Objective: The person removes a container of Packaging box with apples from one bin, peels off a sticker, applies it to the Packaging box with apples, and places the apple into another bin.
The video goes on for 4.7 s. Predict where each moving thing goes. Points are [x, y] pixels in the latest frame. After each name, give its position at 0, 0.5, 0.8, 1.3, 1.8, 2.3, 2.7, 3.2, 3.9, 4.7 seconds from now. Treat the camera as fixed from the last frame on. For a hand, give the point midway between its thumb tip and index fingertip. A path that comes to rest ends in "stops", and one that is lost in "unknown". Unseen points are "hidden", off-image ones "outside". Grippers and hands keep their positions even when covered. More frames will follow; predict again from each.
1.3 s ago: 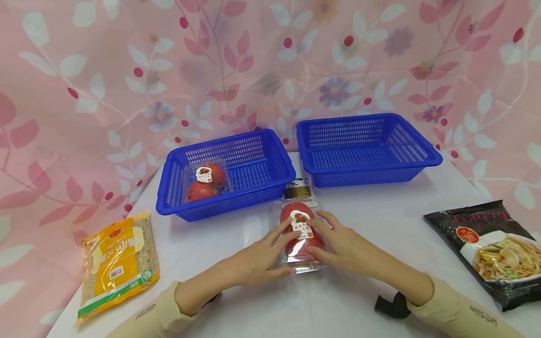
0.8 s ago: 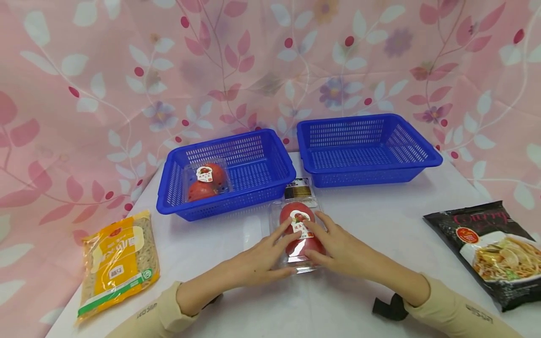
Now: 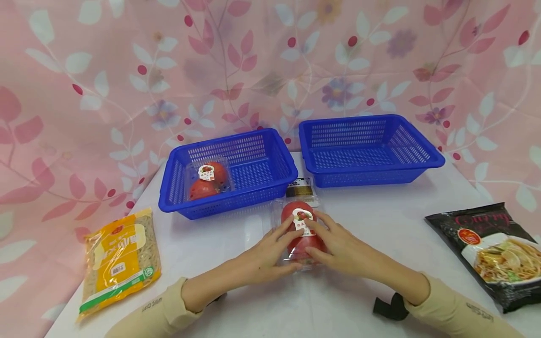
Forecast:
clear plastic box of red apples: [301, 232] [302, 226] [302, 219] [296, 209] [286, 194] [275, 178] [269, 168] [262, 158] [253, 155] [253, 164]
left hand: [302, 250] [302, 245] [302, 240] [297, 232] [285, 215] [275, 195] [270, 181] [262, 165] [251, 157] [253, 163]
right hand: [303, 237] [305, 232] [305, 226] [301, 217] [289, 201] [278, 183] [271, 170] [262, 157] [251, 150] [253, 157]

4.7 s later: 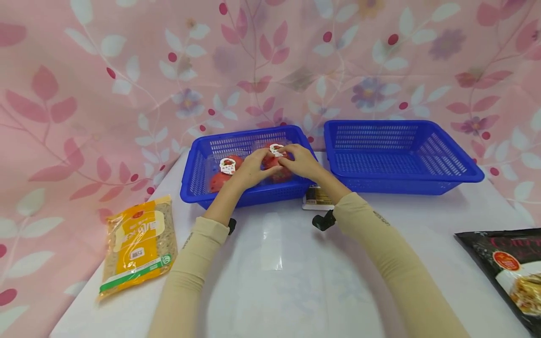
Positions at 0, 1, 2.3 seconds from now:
left hand: [276, 161] [276, 174] [269, 163]

